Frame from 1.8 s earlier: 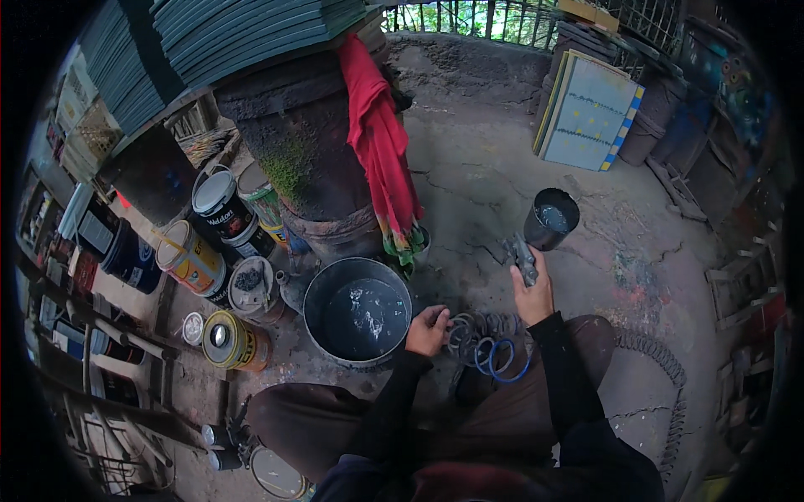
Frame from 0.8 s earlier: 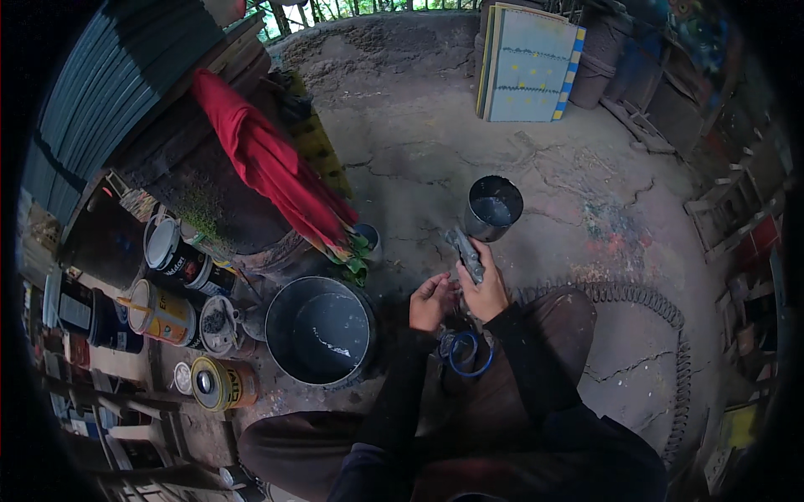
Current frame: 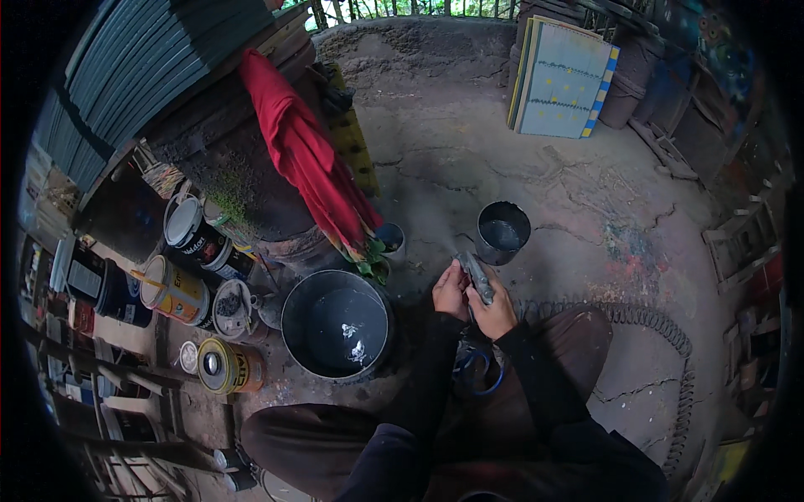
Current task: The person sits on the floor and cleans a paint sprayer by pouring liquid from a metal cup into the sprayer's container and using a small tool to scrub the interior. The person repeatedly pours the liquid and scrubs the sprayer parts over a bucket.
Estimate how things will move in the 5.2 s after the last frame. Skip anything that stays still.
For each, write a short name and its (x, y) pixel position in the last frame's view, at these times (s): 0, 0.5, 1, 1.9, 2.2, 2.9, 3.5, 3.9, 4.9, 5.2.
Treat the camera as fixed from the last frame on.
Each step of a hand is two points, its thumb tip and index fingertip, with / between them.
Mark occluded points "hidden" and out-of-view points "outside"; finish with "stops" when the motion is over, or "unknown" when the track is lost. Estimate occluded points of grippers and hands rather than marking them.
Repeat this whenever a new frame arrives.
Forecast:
metal paint spray gun with cup: (484, 260) (500, 251) (517, 244) (411, 298) (341, 343) (319, 354) (335, 350) stops
blue coiled air hose: (477, 368) (480, 363) (487, 353) (455, 413) (436, 429) (426, 428) stops
left hand: (453, 262)/(464, 261) (474, 249)/(488, 250) (482, 241)/(491, 240) (383, 312)/(400, 305) (334, 359)/(348, 345) unknown
right hand: (472, 289)/(476, 260) (483, 281)/(495, 251) (495, 270)/(501, 243) (402, 334)/(401, 308) (344, 372)/(343, 350) (328, 383)/(325, 366) (338, 384)/(334, 362) stops

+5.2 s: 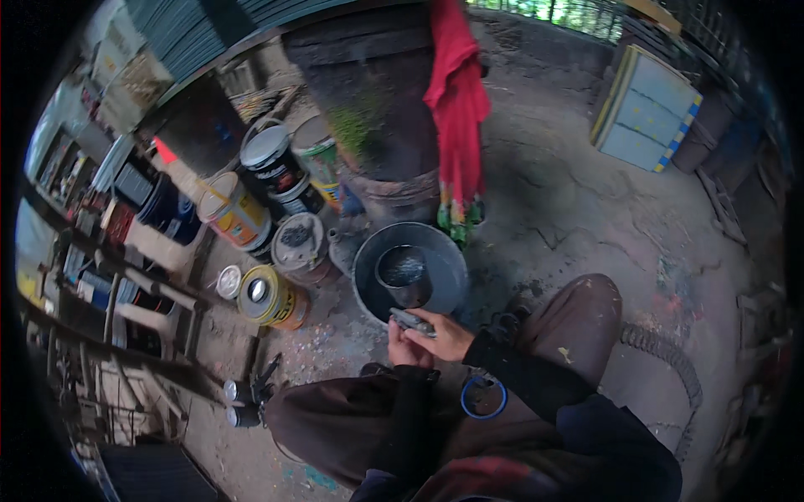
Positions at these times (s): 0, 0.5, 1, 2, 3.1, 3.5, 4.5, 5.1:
metal paint spray gun with cup: (410, 302) (389, 303) (454, 258) (652, 247) (612, 194) (459, 267) (413, 271) (408, 269)
blue coiled air hose: (484, 394) (480, 399) (532, 390) (610, 315) (604, 311) (534, 376) (423, 365) (446, 380)
left hand: (389, 324)/(403, 312) (377, 322)/(394, 310) (460, 314)/(464, 304) (575, 322)/(575, 316) (475, 366)/(478, 360) (445, 393)/(445, 385) (419, 396)/(420, 377) (392, 275)/(396, 290)
right hand: (408, 335)/(404, 313) (400, 338)/(394, 315) (482, 312)/(472, 267) (648, 249)/(641, 248) (608, 214)/(596, 215) (476, 302)/(465, 290) (405, 284)/(405, 291) (411, 299)/(414, 269)

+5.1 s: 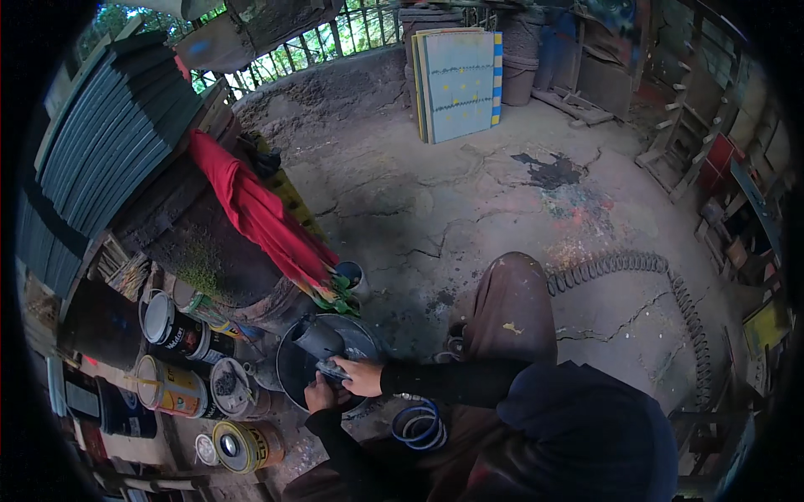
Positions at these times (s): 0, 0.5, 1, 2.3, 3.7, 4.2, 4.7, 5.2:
metal paint spray gun with cup: (327, 356) (328, 358) (344, 355) (348, 361) (339, 368) stops
blue coiled air hose: (420, 424) (435, 414) (436, 413) (442, 406) (444, 411) stops
left hand: (318, 368)/(331, 378) (321, 368)/(333, 370) (334, 370)/(344, 376) (366, 375)/(357, 370) (366, 388)/(353, 380) (360, 390)/(349, 383) (353, 387)/(349, 383) (364, 393)/(348, 386)
right hand: (344, 380)/(329, 355) (356, 386)/(333, 362) (366, 384)/(345, 363) (373, 384)/(347, 366) (370, 389)/(345, 369) stops

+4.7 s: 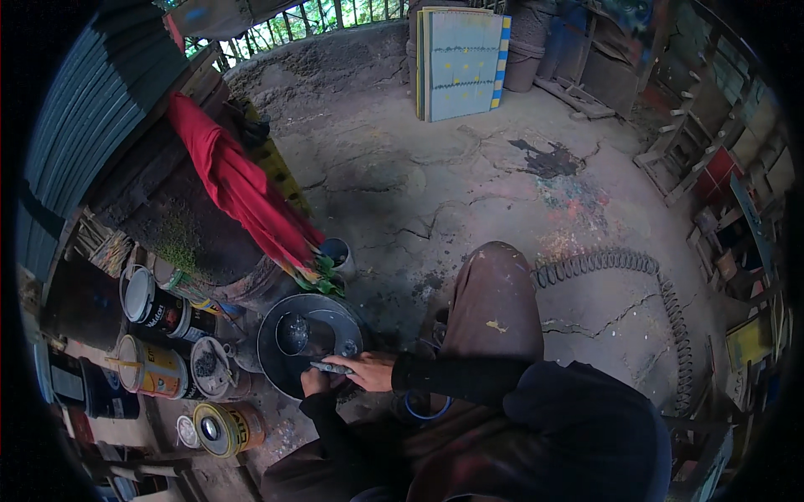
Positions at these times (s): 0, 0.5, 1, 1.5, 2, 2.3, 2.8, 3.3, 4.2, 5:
metal paint spray gun with cup: (318, 353) (319, 352) (317, 352) (316, 354) (316, 352) (316, 352) (314, 353) (324, 343) (464, 166) (488, 149)
blue coiled air hose: (428, 404) (428, 404) (429, 403) (427, 403) (425, 403) (426, 404) (425, 404) (430, 405) (464, 234) (457, 219)
left hand: (333, 371)/(329, 367) (344, 377)/(328, 370) (341, 378)/(327, 370) (340, 379)/(324, 372) (340, 375)/(327, 367) (341, 377)/(327, 370) (334, 370)/(327, 362) (313, 351)/(321, 348) (346, 360)/(335, 359) (339, 361)/(326, 370)
right hand: (349, 377)/(324, 356) (349, 378)/(323, 357) (350, 377)/(324, 357) (350, 379)/(323, 357) (349, 378)/(323, 357) (350, 377)/(324, 357) (347, 378)/(323, 358) (357, 373)/(332, 348) (464, 177)/(464, 170) (488, 150)/(483, 158)

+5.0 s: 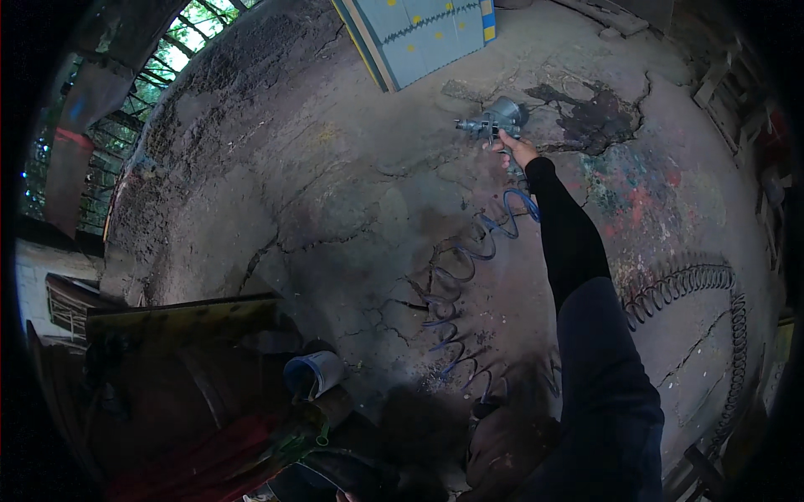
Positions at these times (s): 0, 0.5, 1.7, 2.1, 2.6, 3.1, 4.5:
metal paint spray gun with cup: (498, 124) (474, 105) outside (322, 445) (315, 465) (321, 450) (317, 481)
blue coiled air hose: (467, 254) (444, 266) outside (376, 475) (383, 494) (379, 480) outside
left hand: (348, 486)/(340, 483) (347, 489)/(341, 485) (299, 501)/(306, 489) outside outside outside (319, 475)/(335, 473)
right hand: (499, 128)/(493, 141) (487, 114)/(466, 132) outside (319, 439)/(324, 448) (313, 461)/(325, 470) (319, 446)/(326, 456) outside

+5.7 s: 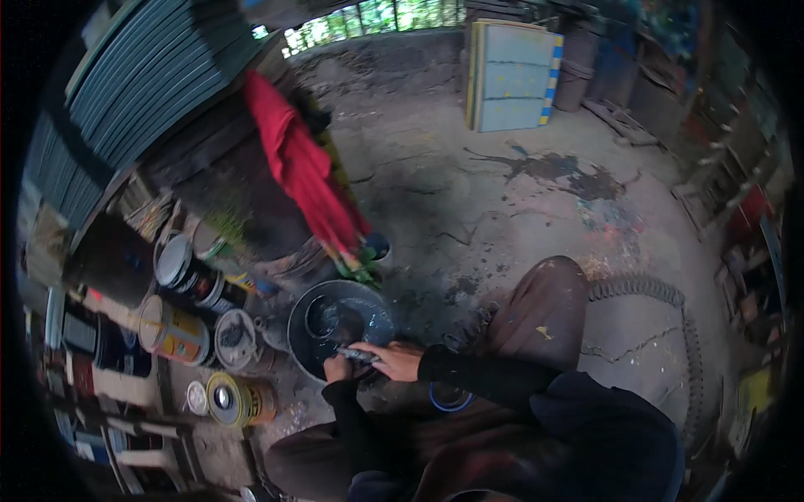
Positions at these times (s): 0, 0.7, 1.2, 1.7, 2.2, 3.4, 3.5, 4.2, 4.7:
metal paint spray gun with cup: (344, 339) (363, 334) (361, 340) (339, 345) (344, 342) (336, 345) (328, 344) (340, 379) (338, 372)
blue coiled air hose: (450, 394) (450, 393) (448, 394) (439, 422) (432, 437) (434, 436) (428, 434) (392, 425) (391, 429)
left hand: (365, 360)/(353, 356) (367, 352)/(362, 352) (349, 348)/(358, 362) (322, 369)/(308, 365) (323, 351)/(305, 341) (317, 361)/(298, 353) (309, 371)/(290, 364) (306, 386)/(306, 367) (309, 387)/(312, 370)
right hand: (376, 365)/(353, 342) (386, 364)/(364, 341) (383, 367)/(360, 344) (365, 340)/(354, 373) (368, 340)/(361, 369) (360, 345)/(355, 373) (348, 347)/(346, 376) (353, 415)/(342, 395) (356, 414)/(343, 387)

